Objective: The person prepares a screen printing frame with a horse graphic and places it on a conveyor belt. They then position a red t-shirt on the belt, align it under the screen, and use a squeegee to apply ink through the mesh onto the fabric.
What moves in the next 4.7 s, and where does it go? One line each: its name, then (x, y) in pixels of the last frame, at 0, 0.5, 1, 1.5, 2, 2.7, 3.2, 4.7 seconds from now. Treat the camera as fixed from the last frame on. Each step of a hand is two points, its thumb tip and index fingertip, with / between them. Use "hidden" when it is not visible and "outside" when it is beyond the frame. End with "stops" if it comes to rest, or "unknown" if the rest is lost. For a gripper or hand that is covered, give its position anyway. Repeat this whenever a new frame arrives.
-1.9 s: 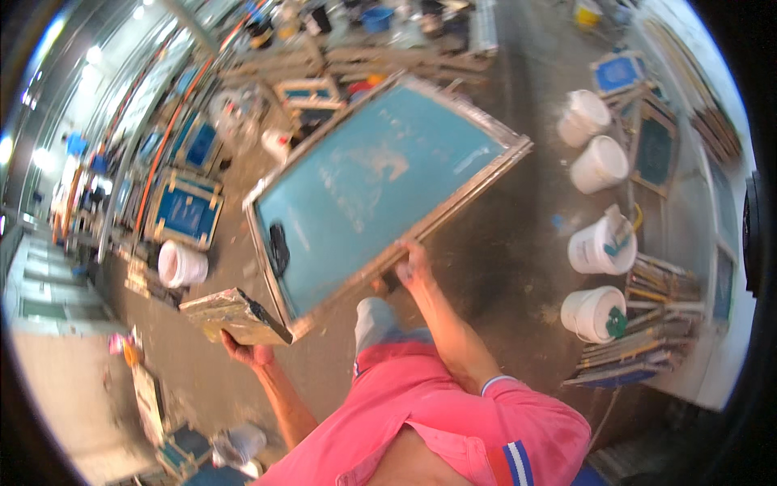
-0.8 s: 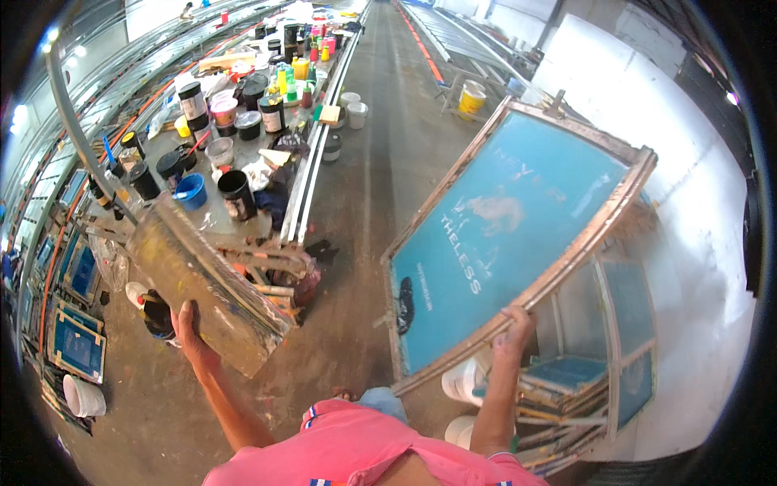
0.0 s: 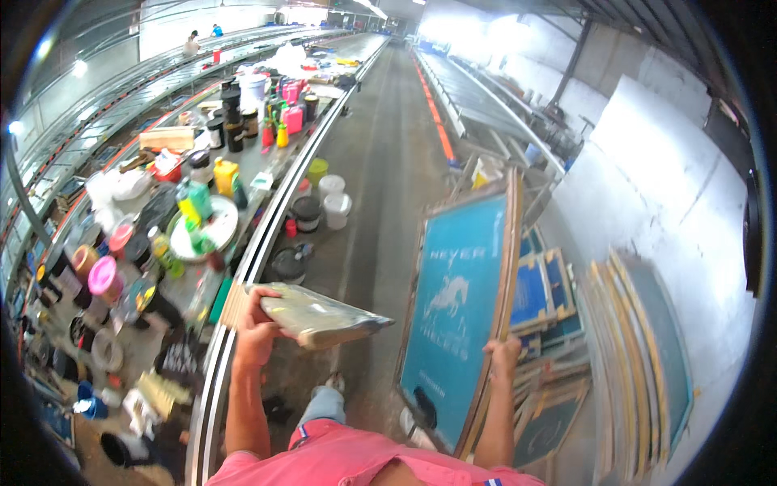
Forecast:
teal screen printing frame with horse graphic: (459, 310) (448, 251) (437, 191) (431, 153) (425, 120) (414, 101) (410, 91) (411, 75)
paint-stained wooden squeegee: (316, 316) (338, 248) (314, 257) (339, 183) (352, 150) (365, 108) (362, 112) (379, 73)
left hand: (279, 327)/(277, 295) (339, 250)/(335, 249) (315, 258)/(310, 262) (334, 184)/(331, 185) (355, 151)/(350, 153) (364, 108)/(361, 110) (363, 111)/(359, 112) (378, 73)/(377, 74)
right hand: (488, 347)/(497, 344) (469, 276)/(473, 275) (457, 203)/(459, 202) (445, 162)/(446, 162) (436, 124)/(437, 124) (423, 103)/(424, 104) (419, 92)/(419, 93) (416, 75)/(416, 76)

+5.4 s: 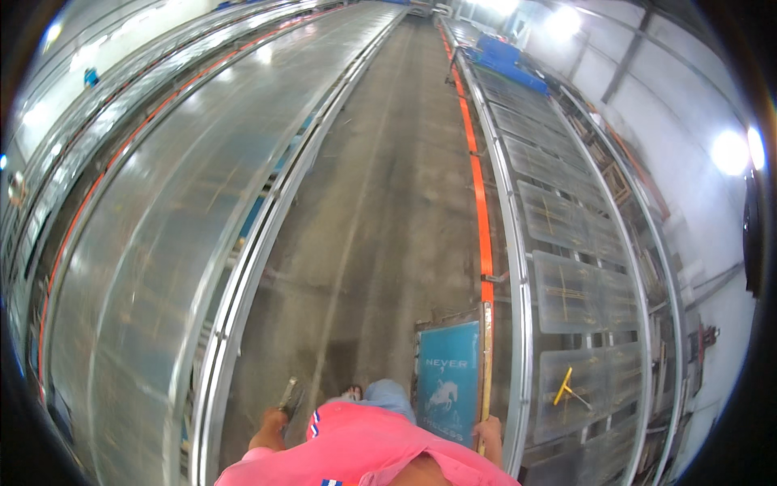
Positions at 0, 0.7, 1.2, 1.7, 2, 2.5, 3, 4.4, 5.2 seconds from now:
teal screen printing frame with horse graphic: (450, 383) (447, 210) (440, 157) (435, 102) (435, 83) (430, 62) (430, 35) (380, 22) (407, 2)
paint-stained wooden squeegee: (288, 402) (322, 256) (351, 161) (363, 129) (365, 106) (380, 77) (385, 56) (370, 31) outside
left hand: (285, 424)/(280, 420) (321, 262)/(318, 262) (347, 164)/(344, 166) (362, 131)/(359, 131) (366, 107)/(362, 109) (378, 76)/(376, 77) (385, 56)/(383, 57) (368, 26)/(365, 29) outside
right hand: (474, 431)/(479, 425) (471, 229)/(473, 229) (456, 171)/(458, 173) (448, 107)/(451, 108) (447, 88)/(449, 89) (437, 64)/(438, 64) (440, 36)/(441, 36) (394, 23)/(394, 23) (416, 12)/(416, 10)

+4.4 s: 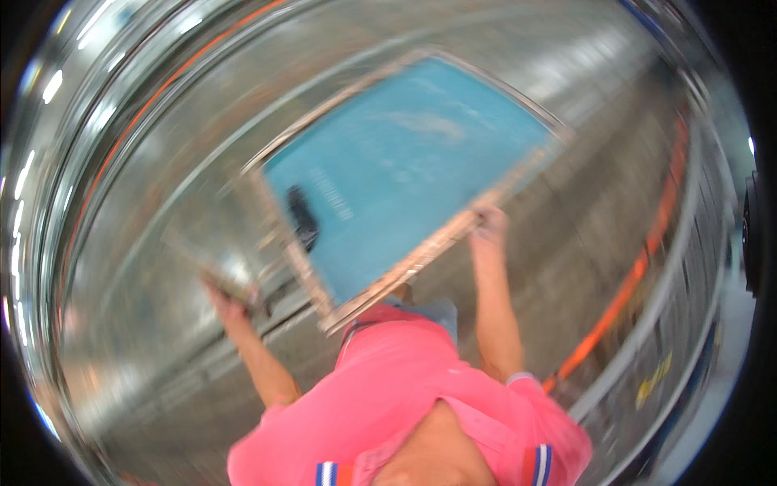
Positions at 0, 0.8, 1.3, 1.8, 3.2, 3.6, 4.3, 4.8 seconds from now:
teal screen printing frame with horse graphic: (395, 170) (613, 137) (662, 210) (594, 443) (434, 424) (425, 423) (401, 410) (404, 394)
paint-stained wooden squeegee: (227, 282) outside (459, 18) (578, 184) (448, 308) (442, 287) (451, 287) (460, 237)
left hand: (201, 278)/(214, 267) outside outside/(488, 10) (599, 208)/(594, 225) (489, 319)/(490, 309) (490, 287)/(461, 320) (504, 295)/(473, 323) (506, 251)/(478, 250)
right hand: (479, 206)/(483, 204) (584, 352)/(614, 325) (592, 452)/(621, 446) outside outside outside outside outside

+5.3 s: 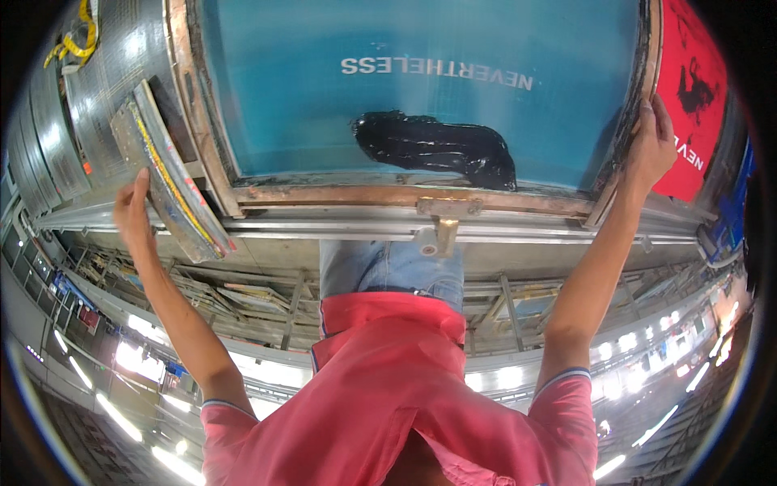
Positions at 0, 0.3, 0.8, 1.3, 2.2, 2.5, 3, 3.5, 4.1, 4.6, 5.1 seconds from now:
teal screen printing frame with horse graphic: (431, 49) outside stops
paint-stained wooden squeegee: (170, 176) (157, 146) stops
left hand: (135, 171)/(139, 181) (220, 29)/outside (426, 6)/outside (414, 17)/outside (202, 49)/outside (241, 25)/outside outside outside outside (393, 20)/(431, 10) (414, 5)/outside
right hand: (650, 104)/(652, 99) (601, 51)/(571, 31) (483, 21)/(454, 22) (465, 18)/(426, 25) (597, 94)/(565, 75) (616, 151)/(607, 128) (582, 190)/(573, 181) (587, 148)/(574, 136) (462, 10)/outside outside/(412, 6) (439, 18)/(419, 13)

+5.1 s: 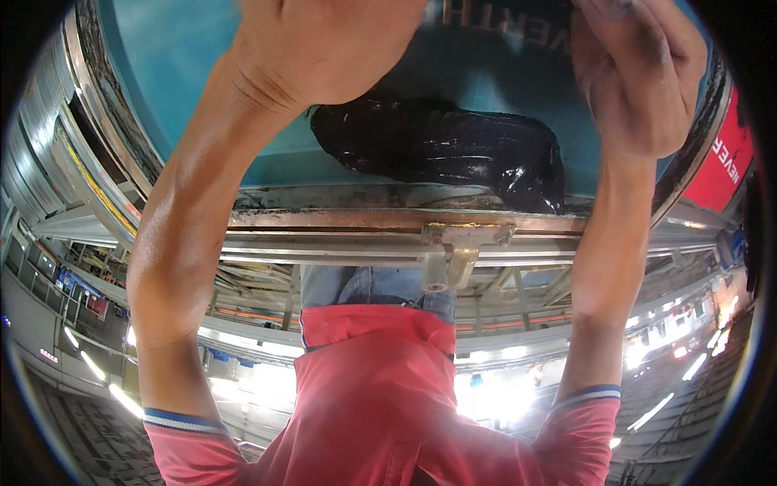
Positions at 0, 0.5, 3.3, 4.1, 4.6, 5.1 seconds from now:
right hand: outside outside outside outside (696, 72)/(688, 39) (625, 152)/(649, 145)

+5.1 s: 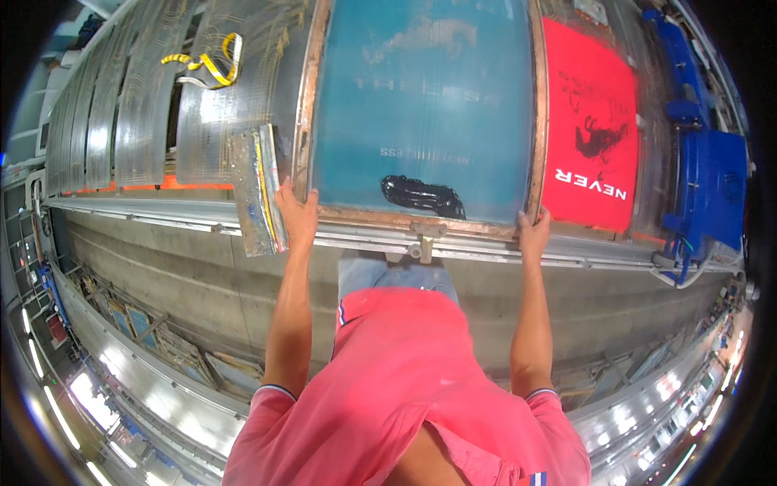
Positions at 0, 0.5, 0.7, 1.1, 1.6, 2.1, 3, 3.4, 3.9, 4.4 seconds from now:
teal screen printing frame with horse graphic: (425, 97) (428, 88) (428, 89) (421, 91) (425, 88) (401, 91) (165, 120) (166, 132) (165, 116) (165, 116)
paint-stained wooden squeegee: (259, 191) (259, 191) (259, 191) (259, 191) (268, 187) (186, 194) (151, 254) (133, 231) (134, 207) (108, 233)
left hand: (312, 191)/(289, 178) (307, 188)/(293, 166) (306, 187)/(294, 164) (308, 183)/(294, 165) (257, 172)/(243, 182) (177, 182)/(194, 184) (146, 262)/(162, 254) (126, 229)/(136, 237) (129, 198)/(129, 203) (116, 197)/(121, 197)
right hand: (521, 215)/(538, 207) (521, 207)/(536, 195) (520, 207)/(534, 193) (523, 203)/(538, 194) (558, 189)/(542, 198) (569, 228)/(560, 222) (258, 129)/(267, 134) (276, 147)/(280, 158) (273, 244)/(286, 240) (74, 220)/(79, 212)

